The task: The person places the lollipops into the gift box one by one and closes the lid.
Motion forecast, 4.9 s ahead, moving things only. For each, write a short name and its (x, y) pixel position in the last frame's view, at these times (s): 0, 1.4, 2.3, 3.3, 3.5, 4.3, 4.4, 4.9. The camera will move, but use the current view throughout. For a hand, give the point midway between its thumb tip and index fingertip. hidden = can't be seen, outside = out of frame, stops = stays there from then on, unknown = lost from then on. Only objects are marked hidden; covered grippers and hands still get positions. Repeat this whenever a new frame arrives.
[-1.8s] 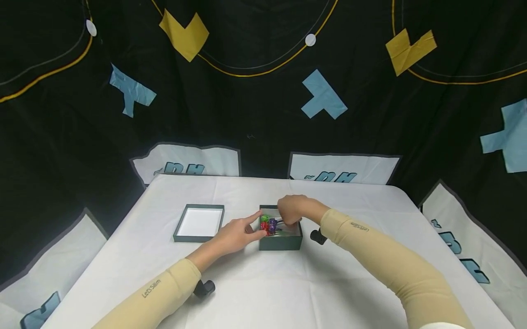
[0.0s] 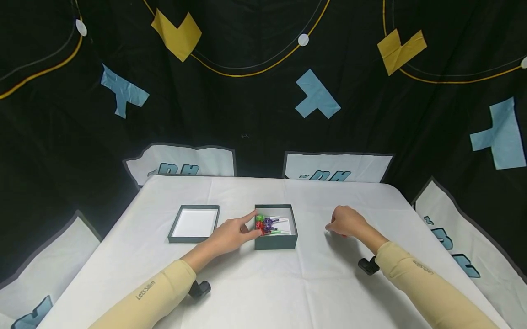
green lollipop: hidden (330, 218) (327, 219) (315, 208) (311, 206) (295, 207) (294, 207) (284, 214)
right hand: (323, 229) (330, 227) (329, 225) (318, 214) (313, 212) (300, 212) (298, 212) (289, 216)

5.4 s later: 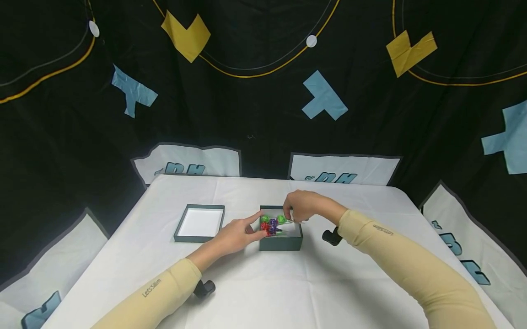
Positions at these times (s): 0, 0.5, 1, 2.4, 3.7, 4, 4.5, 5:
green lollipop: (281, 219) (274, 226) (270, 232) stops
left hand: (258, 221) (258, 221) (258, 221) (259, 221) (254, 216) (240, 210) (212, 213) (192, 222)
right hand: (286, 221) (279, 226) (275, 230) (275, 229) (271, 222) (258, 208) (224, 214) (208, 229)

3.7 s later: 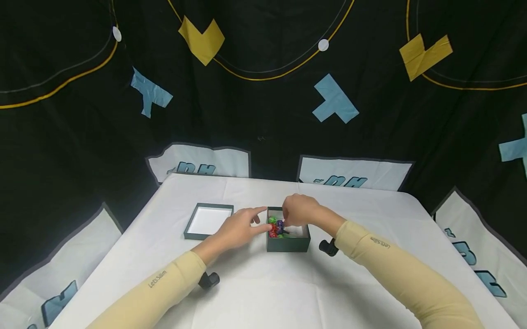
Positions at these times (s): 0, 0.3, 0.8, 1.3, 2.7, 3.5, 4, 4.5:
dark green gift box lid: (209, 221) (209, 221) (209, 221) (209, 221) (211, 223) (219, 210) (234, 214) (252, 217)
left hand: (262, 217) (249, 210) (221, 212) (202, 220) (190, 223) (194, 216) (208, 217) (223, 218)
right hand: (279, 223) (267, 208) (233, 214) (217, 228) (219, 230) (230, 218) (248, 218) (266, 219)

